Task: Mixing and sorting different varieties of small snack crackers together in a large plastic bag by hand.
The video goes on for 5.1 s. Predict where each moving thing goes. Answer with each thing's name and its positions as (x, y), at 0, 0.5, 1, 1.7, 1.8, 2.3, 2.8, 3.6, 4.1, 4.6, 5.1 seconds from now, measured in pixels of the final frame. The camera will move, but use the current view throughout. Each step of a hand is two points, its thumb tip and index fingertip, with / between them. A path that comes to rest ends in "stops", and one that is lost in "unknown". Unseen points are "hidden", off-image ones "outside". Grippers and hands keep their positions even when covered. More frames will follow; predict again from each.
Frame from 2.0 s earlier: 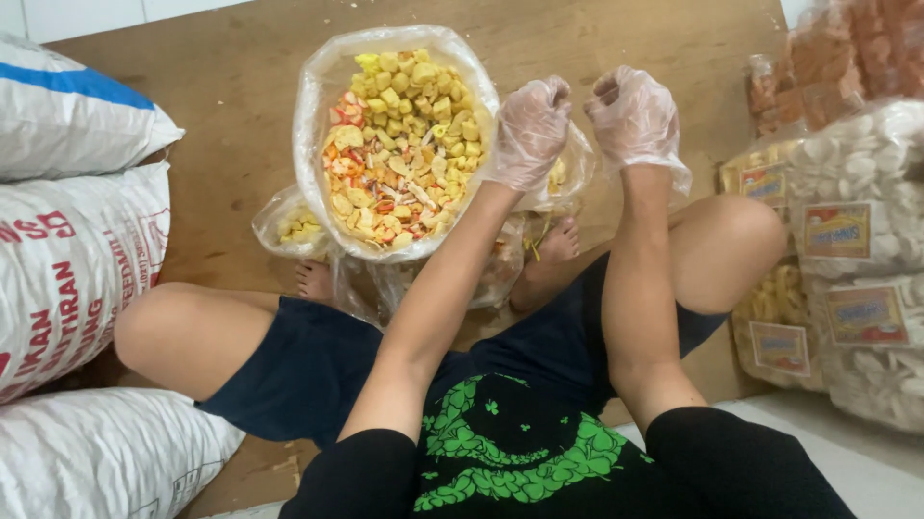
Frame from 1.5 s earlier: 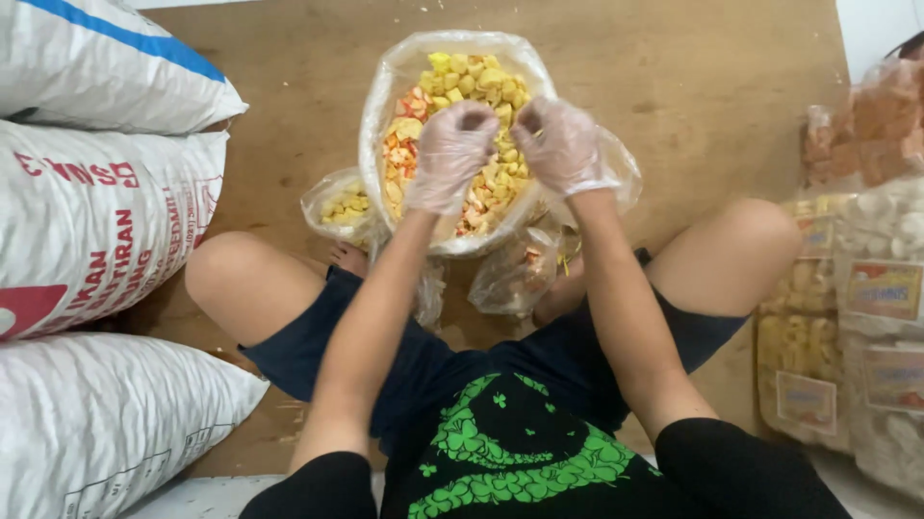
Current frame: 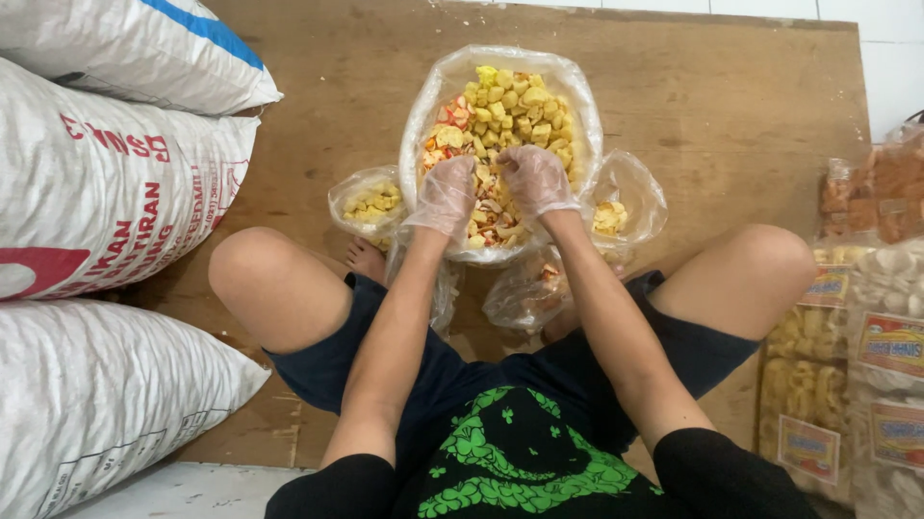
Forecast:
small bunch of pale crackers: hidden (492, 161) (495, 159) (516, 160) (528, 156) (633, 143) (671, 151) hidden hidden hidden hidden
left hand: (470, 185)/(475, 188) (486, 152)/(496, 163) (491, 171)/(496, 168) (519, 144)/(513, 148) (530, 137)/(524, 143) (623, 135)/(629, 136) (660, 158)/(663, 148) (639, 145)/(644, 132) (509, 120)/(517, 109) (486, 181)/(481, 175) (470, 197)/(478, 199)
right hand: (500, 171)/(495, 161) (494, 174)/(496, 166) (491, 170)/(494, 160) (518, 160)/(503, 163) (528, 158)/(514, 159) (638, 144)/(638, 138) (691, 158)/(679, 137) (665, 144)/(669, 132) (577, 129)/(582, 120) (500, 199)/(495, 182) (492, 204)/(493, 203)

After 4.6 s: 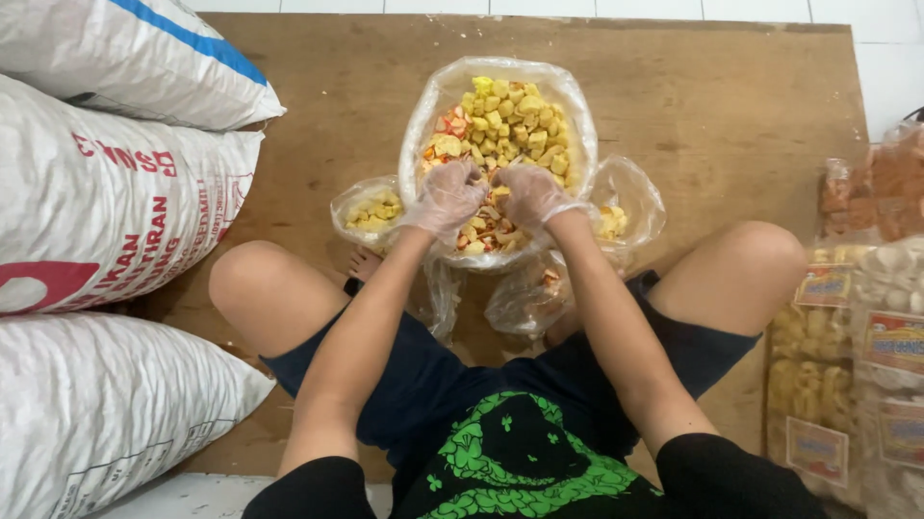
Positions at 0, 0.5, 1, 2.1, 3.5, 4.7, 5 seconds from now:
left hand: (487, 187)/(482, 182) (471, 204)/(479, 206) (470, 216)/(480, 212) (465, 191)/(467, 197) (467, 224)/(469, 225) (495, 217)/(497, 214) (487, 200)/(490, 202)
right hand: (501, 204)/(495, 189) (494, 210)/(495, 209) (498, 210)/(500, 207) (488, 182)/(499, 179) (497, 190)/(498, 178) stops

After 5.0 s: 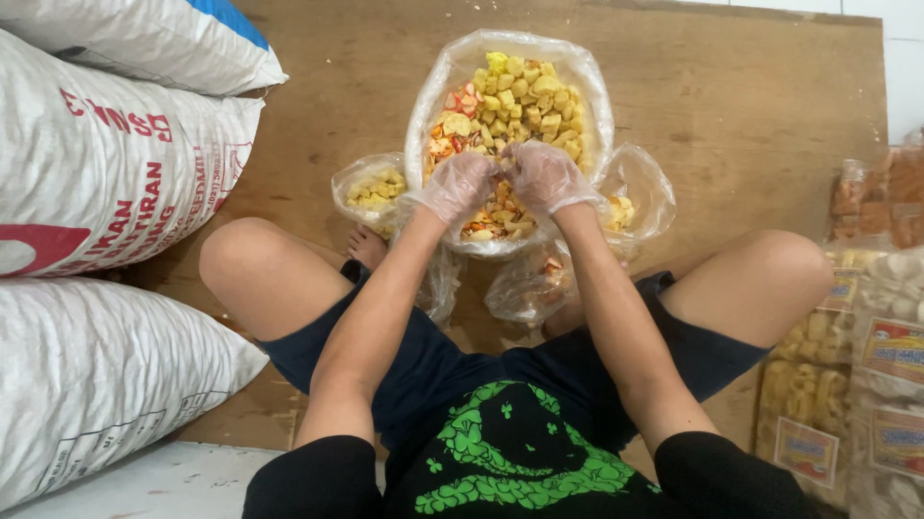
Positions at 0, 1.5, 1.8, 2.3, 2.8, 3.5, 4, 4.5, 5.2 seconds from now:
small bunch of cracker bits: (502, 166) (400, 233) (398, 242) hidden hidden hidden hidden hidden hidden
left hand: (496, 184)/(498, 186) (377, 232)/(374, 239) (382, 231)/(378, 233) (388, 223)/(379, 220) (463, 204)/(452, 197) (467, 174)/(464, 181) (469, 179)/(469, 186) (476, 177)/(474, 181) (480, 183)/(469, 185)
right hand: (505, 174)/(508, 161) (398, 253)/(402, 237) (399, 258)/(403, 247) (418, 221)/(422, 208) (510, 153)/(505, 149) (525, 173)/(522, 165) (525, 168)/(517, 157) (515, 173)/(508, 156) (505, 179)/(511, 176)

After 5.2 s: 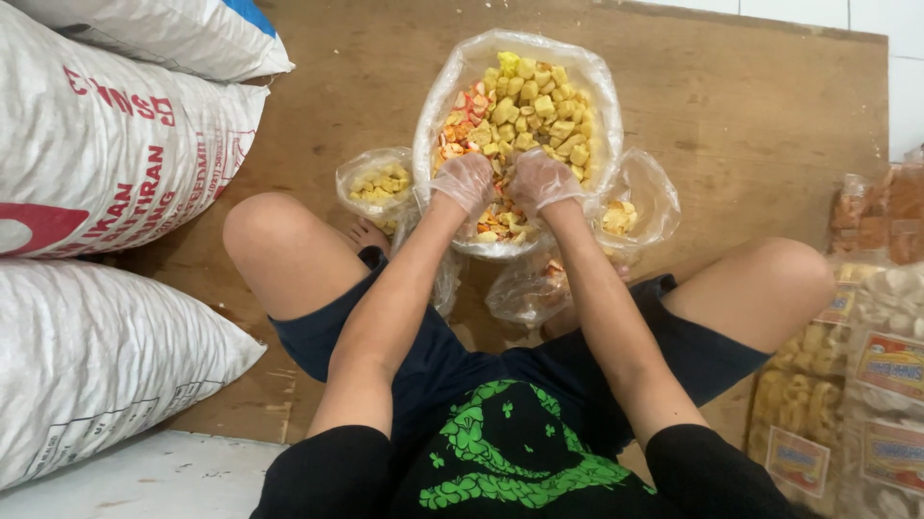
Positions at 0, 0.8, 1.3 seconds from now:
left hand: (488, 183)/(477, 184) (518, 152)/(510, 151) (508, 141)/(508, 143)
right hand: (514, 179)/(519, 176) (512, 156)/(509, 148) (520, 147)/(516, 158)

